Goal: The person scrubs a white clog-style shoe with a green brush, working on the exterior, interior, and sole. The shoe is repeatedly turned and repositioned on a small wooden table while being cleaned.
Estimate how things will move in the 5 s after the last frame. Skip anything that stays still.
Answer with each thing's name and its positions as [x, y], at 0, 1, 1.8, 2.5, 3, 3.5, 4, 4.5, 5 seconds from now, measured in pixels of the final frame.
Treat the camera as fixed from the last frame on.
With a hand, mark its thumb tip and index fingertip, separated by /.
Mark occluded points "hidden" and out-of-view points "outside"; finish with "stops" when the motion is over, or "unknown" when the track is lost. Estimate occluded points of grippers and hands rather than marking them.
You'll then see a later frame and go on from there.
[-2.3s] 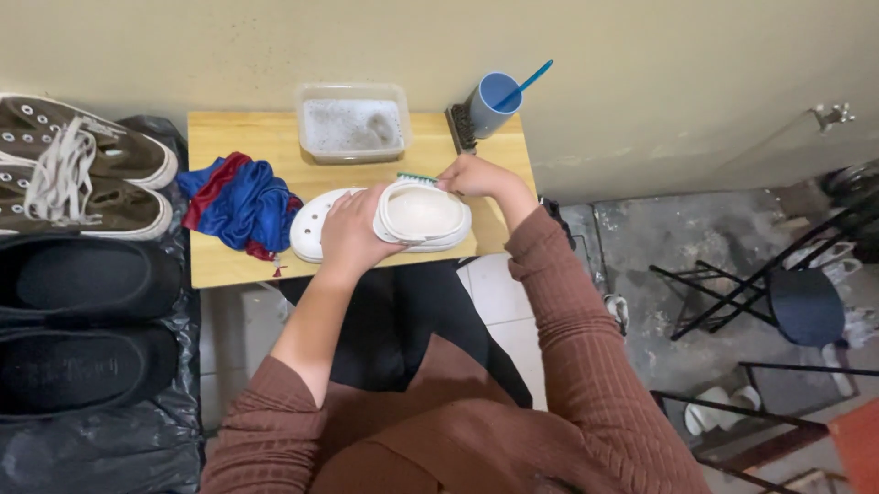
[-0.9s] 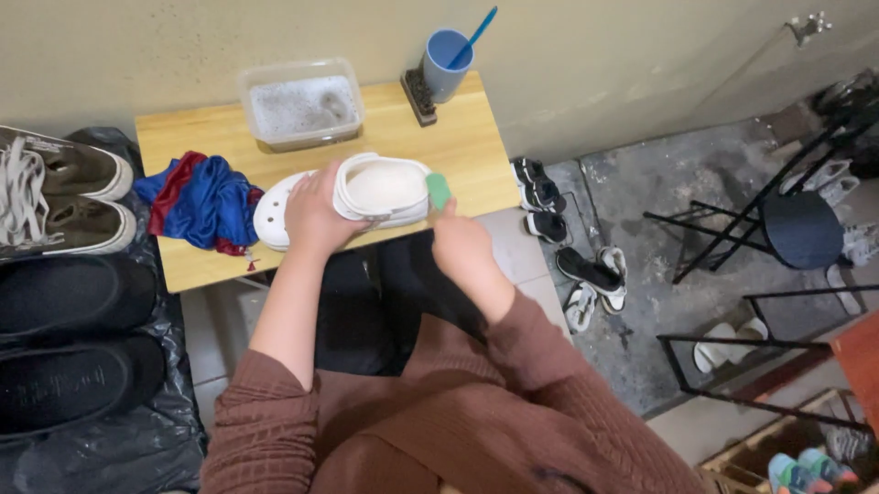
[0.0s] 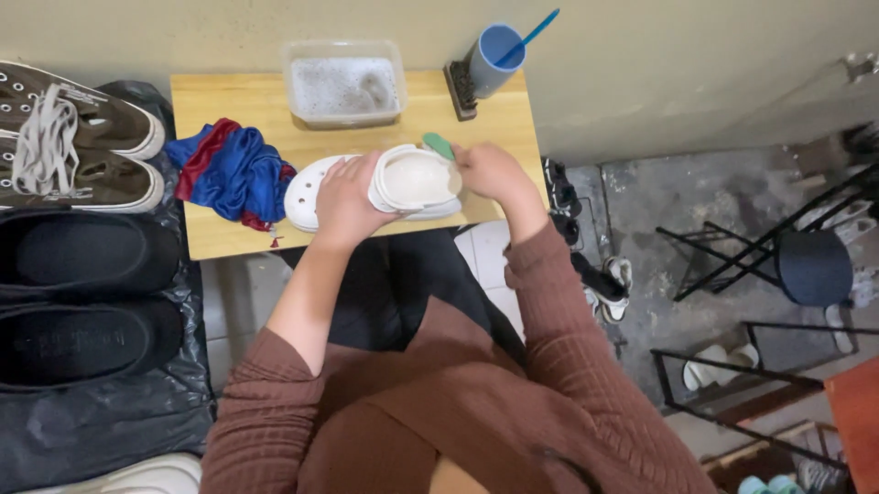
green scrub brush: [441, 147] [465, 176] [445, 198] [399, 208] [402, 209] [400, 209] [414, 200] [435, 194] [420, 195]
right hand: [453, 165]/[454, 164] [466, 199]/[476, 183] [460, 200]/[458, 198] [408, 209]/[405, 210] [405, 216]/[399, 212] [406, 236]/[410, 231] [422, 228]/[426, 224] [439, 217]/[441, 218] [419, 224]/[423, 220]

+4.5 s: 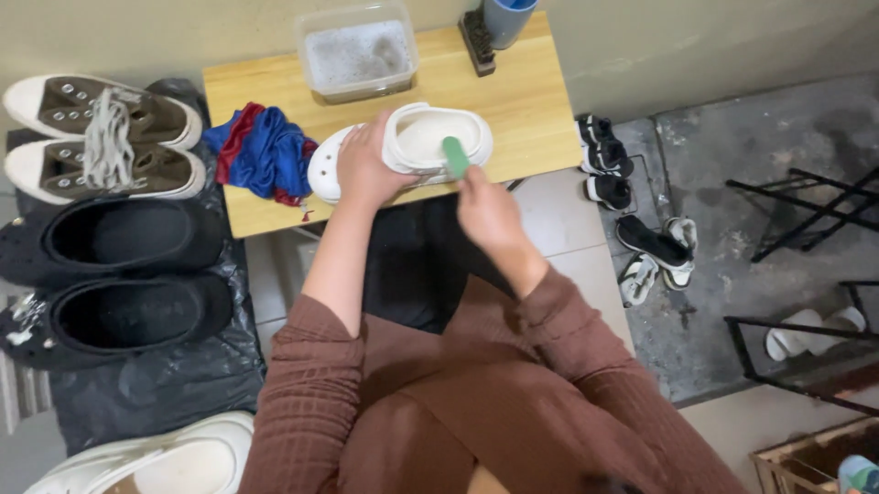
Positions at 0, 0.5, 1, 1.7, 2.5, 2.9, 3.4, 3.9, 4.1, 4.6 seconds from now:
white clog shoe: [398, 151] [397, 150] [394, 154] [392, 157] [391, 156] [389, 154] [383, 161] [387, 163] [388, 164] [379, 163]
green scrub brush: [456, 161] [440, 162] [474, 158] [493, 145] [483, 110] [490, 131] [488, 139] [456, 112] [440, 110] [521, 139]
left hand: [425, 183]/[397, 117] [425, 180]/[393, 117] [428, 183]/[394, 118] [429, 185]/[400, 126] [426, 187]/[397, 123] [423, 183]/[396, 120] [421, 188]/[391, 125] [421, 189]/[396, 129] [424, 184]/[394, 130] [429, 179]/[392, 98]
right hand: [462, 183]/[465, 185] [441, 191]/[446, 188] [484, 184]/[484, 177] [493, 168]/[490, 167] [490, 124]/[489, 127] [494, 147]/[493, 143] [495, 153]/[495, 150] [475, 113]/[476, 114] [455, 109]/[453, 109] [541, 153]/[535, 147]

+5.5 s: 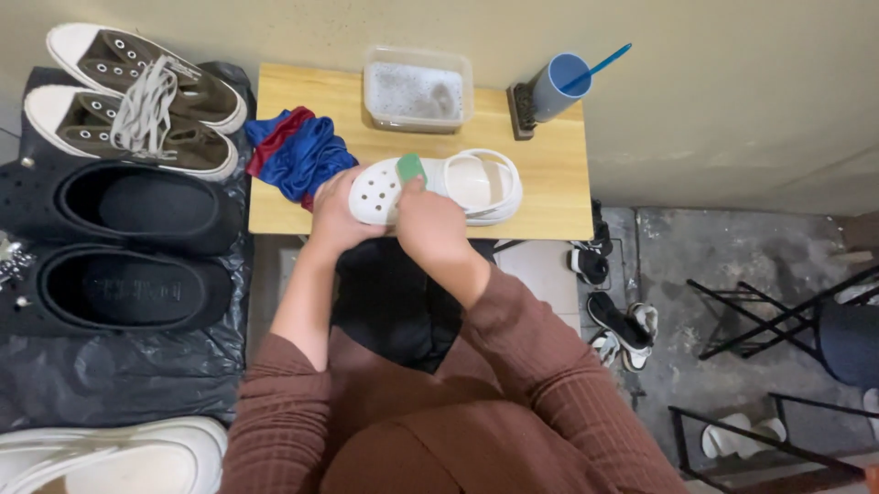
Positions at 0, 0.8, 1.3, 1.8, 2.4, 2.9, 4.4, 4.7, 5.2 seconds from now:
white clog shoe: [435, 189] [434, 183] [430, 179] [426, 176] [423, 165] stops
green scrub brush: [411, 172] [400, 172] [435, 163] [389, 177] [426, 175] [420, 183] [451, 178] [427, 196] [489, 158]
left hand: [390, 234]/[368, 170] [387, 226]/[364, 167] [396, 211]/[362, 168] [392, 200]/[354, 169] [382, 181]/[347, 157] stops
right hand: [411, 209]/[422, 181] [404, 212]/[410, 185] [436, 209]/[439, 182] [398, 217]/[393, 193] [423, 212]/[428, 193] [435, 220]/[431, 214] [458, 215]/[454, 197] [432, 241]/[429, 210] [486, 197]/[490, 175]

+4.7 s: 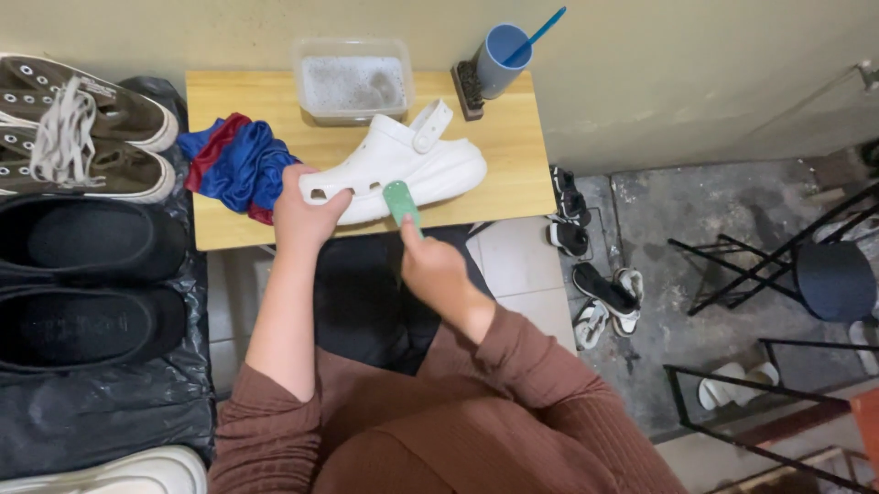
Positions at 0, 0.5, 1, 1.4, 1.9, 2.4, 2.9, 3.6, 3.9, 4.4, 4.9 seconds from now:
green scrub brush: [401, 206] [461, 156] [481, 161] [471, 173] [431, 193] [459, 152] [469, 145] [461, 156] [484, 168] [431, 206] [480, 149]
right hand: [413, 251]/[405, 220] [463, 197]/[464, 173] [472, 206]/[475, 182] [464, 219]/[464, 191] [441, 226]/[439, 216] [474, 167]/[472, 161] [481, 164]/[479, 156] [462, 190]/[464, 181] [476, 196]/[479, 184] [431, 235]/[434, 223] [466, 179]/[470, 175]

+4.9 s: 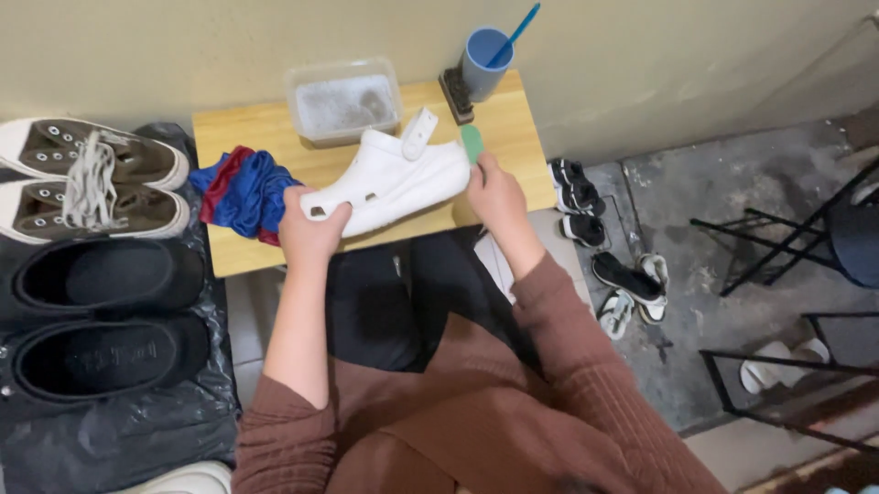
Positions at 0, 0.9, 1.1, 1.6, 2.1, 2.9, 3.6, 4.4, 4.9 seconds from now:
green scrub brush: [472, 145] [466, 149] [401, 203] [457, 151] [395, 196] [403, 208] [355, 214] [419, 200] [477, 162]
left hand: [346, 205]/[312, 193] [346, 201]/[308, 192] [346, 200]/[309, 190] [348, 204]/[311, 192] [347, 202]/[312, 192] [350, 202]/[311, 190] [317, 180]/[316, 185] [326, 184]/[318, 187] [356, 232]/[318, 183]
right hand: [462, 177]/[467, 173] [459, 185]/[467, 165] [412, 241]/[412, 216] [457, 187]/[460, 171] [420, 208]/[426, 217] [430, 219]/[437, 226] [392, 218]/[400, 230] [446, 216]/[449, 222] [501, 180]/[498, 195]

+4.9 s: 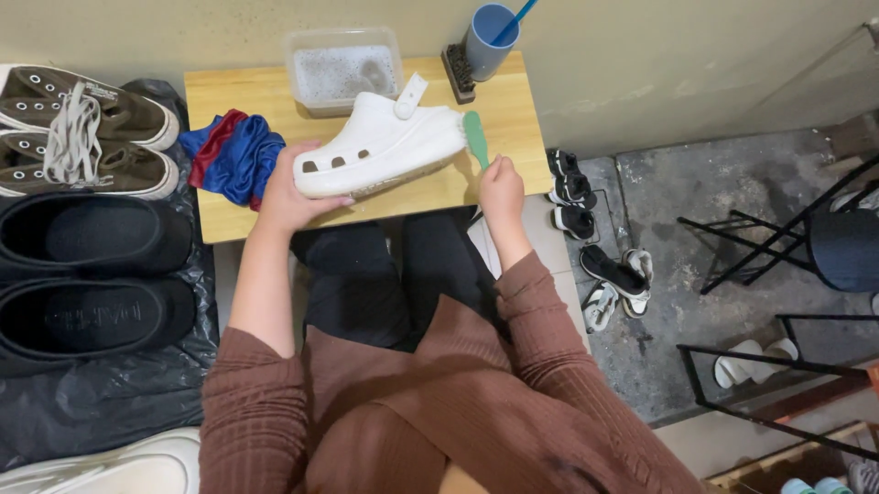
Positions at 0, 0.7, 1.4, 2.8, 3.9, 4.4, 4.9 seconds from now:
white clog shoe: [382, 148] [383, 183] [376, 171] stops
green scrub brush: [475, 140] [431, 144] [397, 160] [443, 167] [452, 141] [415, 139] [391, 175]
left hand: [349, 200]/[312, 148] [346, 180]/[305, 166] [340, 159]/[306, 151] [341, 160]/[313, 149] [344, 155]/[317, 146] [348, 160]/[317, 146] [350, 162]/[320, 148]
right hand: [498, 159]/[494, 175] [438, 176]/[443, 160] [415, 191]/[415, 177] [446, 199]/[447, 187] [447, 171]/[451, 163] [418, 164]/[418, 178] [401, 211]/[401, 194]

